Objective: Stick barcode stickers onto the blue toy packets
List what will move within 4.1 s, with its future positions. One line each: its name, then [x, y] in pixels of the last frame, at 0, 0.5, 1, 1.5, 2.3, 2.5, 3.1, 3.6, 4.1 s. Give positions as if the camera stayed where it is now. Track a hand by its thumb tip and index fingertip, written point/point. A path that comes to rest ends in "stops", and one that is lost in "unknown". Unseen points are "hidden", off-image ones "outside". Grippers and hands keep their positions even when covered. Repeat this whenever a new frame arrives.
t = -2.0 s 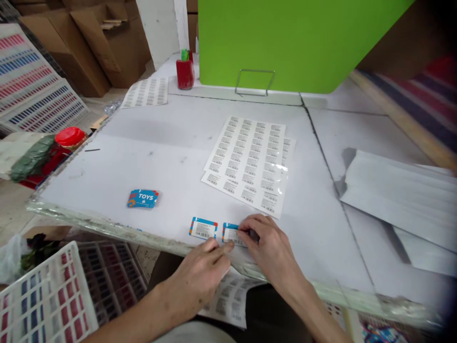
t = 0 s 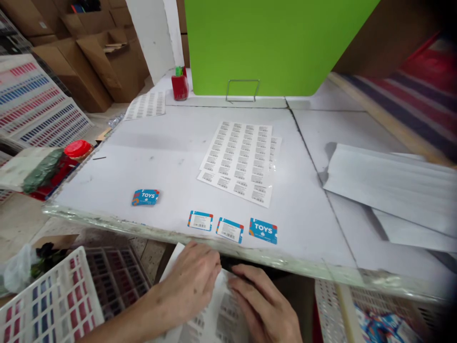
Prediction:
white barcode sticker sheet: [216, 307] [217, 309] [250, 303] [254, 296] [259, 293] [258, 293] [254, 294] [221, 292] [209, 287]
blue toy packet: [264, 231] [264, 231] [264, 231] [264, 231] [264, 229] [263, 229] [263, 228] [261, 236] [257, 238]
small barcode sticker: hidden hidden [268, 231] [266, 231] [265, 231] [263, 230] [263, 230] [259, 236] [254, 240]
left hand: [214, 263]/[216, 279] [215, 264]/[215, 280] [234, 282]/[247, 287] [244, 278]/[254, 279] [246, 281]/[254, 265] [248, 281]/[254, 264] [250, 271]/[255, 264] [201, 280]/[214, 274] [190, 272]/[199, 273]
right hand: [244, 291]/[231, 282] [254, 295]/[243, 290] [280, 224]/[276, 230] [271, 222]/[271, 231] [272, 221]/[269, 229] [265, 220]/[267, 202] [284, 226]/[284, 212] [267, 231]/[268, 225] [249, 233]/[252, 228]

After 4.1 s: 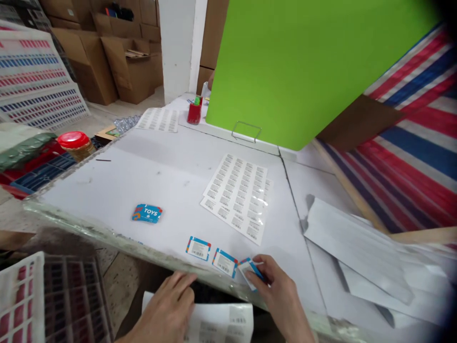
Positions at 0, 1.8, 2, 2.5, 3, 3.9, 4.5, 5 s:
white barcode sticker sheet: [204, 322] [163, 292] [144, 281] [142, 272] [145, 275] [189, 295] [196, 295] [120, 292]
blue toy packet: [147, 213] [147, 213] [147, 213] [149, 216] [163, 219] [201, 243] [229, 255] [238, 253]
left hand: [185, 303]/[194, 305] [145, 285]/[147, 294] [122, 279]/[132, 279] [123, 268]/[129, 271] [125, 271]/[135, 272] [167, 281]/[179, 273] [182, 276]/[192, 265] [171, 276]/[167, 279]
right hand: [246, 268]/[249, 263] [189, 243]/[187, 229] [158, 227]/[156, 209] [154, 220]/[149, 213] [165, 223]/[161, 213] [207, 248]/[200, 232] [233, 261]/[229, 245] [180, 231]/[176, 224]

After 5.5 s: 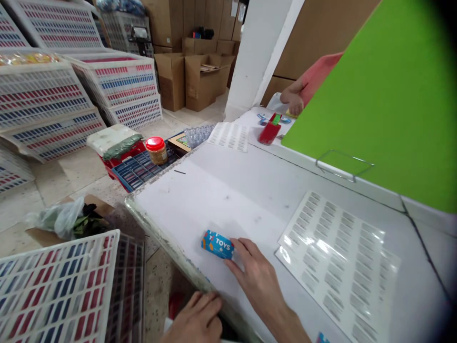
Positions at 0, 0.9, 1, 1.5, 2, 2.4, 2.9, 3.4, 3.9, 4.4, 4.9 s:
white barcode sticker sheet: [169, 327] outside outside outside outside outside outside outside outside outside outside
blue toy packet: [323, 338] [323, 338] [323, 338] outside outside outside outside stops
blue toy packet: hidden [285, 321] [286, 324] [291, 328] [290, 327] [296, 335] [305, 342] stops
blue toy packet: [222, 246] [255, 290] [256, 293] [256, 300] [258, 302] [267, 308] [272, 313] stops
small barcode sticker: hidden hidden hidden hidden hidden hidden hidden hidden hidden [286, 330] [278, 322]
left hand: [222, 330]/[216, 329] [239, 331]/[244, 324] [237, 331]/[245, 326] [238, 341]/outside outside outside outside outside outside outside outside
right hand: [232, 257]/[230, 242] outside/[285, 322] outside/[287, 326] outside outside outside outside outside outside [297, 324]/[290, 324] [284, 314]/[277, 317]

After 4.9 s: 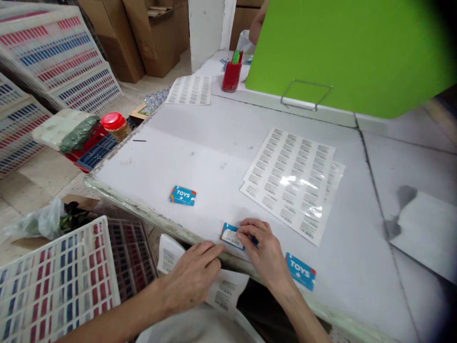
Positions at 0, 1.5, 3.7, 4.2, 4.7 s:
white barcode sticker sheet: [213, 288] [215, 285] [238, 324] [246, 328] [239, 338]
left hand: [212, 271]/[217, 274] [210, 267]/[219, 268] [170, 295]/[177, 268] [178, 295]/[180, 292] [186, 305]/[174, 271]

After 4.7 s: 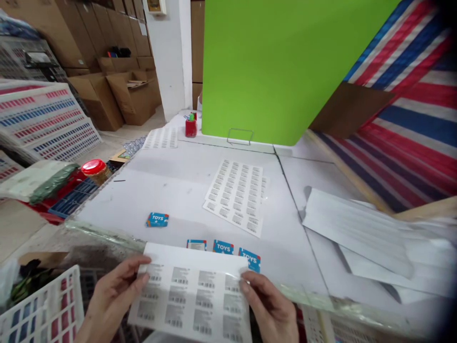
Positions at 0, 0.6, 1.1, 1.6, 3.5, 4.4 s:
white barcode sticker sheet: [191, 295] [184, 324] [174, 328] [167, 330] outside [211, 337]
left hand: [155, 275]/[149, 265] [138, 299]/[141, 286] [131, 305]/[134, 297] [209, 301]/[216, 304] [194, 298]/[190, 311] [206, 294]/[197, 317]
right hand: [242, 289]/[241, 280] [239, 314]/[239, 296] [223, 312]/[221, 317] [222, 309]/[220, 303] unknown

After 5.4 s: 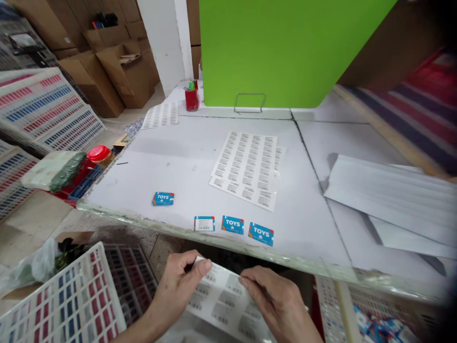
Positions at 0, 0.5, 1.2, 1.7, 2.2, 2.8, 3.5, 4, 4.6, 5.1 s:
white barcode sticker sheet: [225, 302] [226, 304] [223, 299] [226, 304] [224, 299] [227, 299] [226, 299] [229, 298] [232, 291] [239, 289]
left hand: [211, 261]/[198, 284] [214, 260]/[204, 283] [219, 261]/[209, 285] [222, 267]/[220, 285] [221, 260]/[220, 279] [222, 261]/[221, 279] [223, 257]/[218, 278] [223, 256]/[218, 278] [222, 249]/[217, 269] [219, 250]/[226, 257]
right hand: [245, 279]/[241, 289] [240, 274]/[238, 286] [231, 276]/[223, 268] [230, 273]/[225, 279] [235, 270]/[225, 266] [233, 271]/[229, 277] [233, 272]/[226, 260] [238, 276]/[231, 270] [244, 272]/[236, 262] [258, 226]/[256, 229]

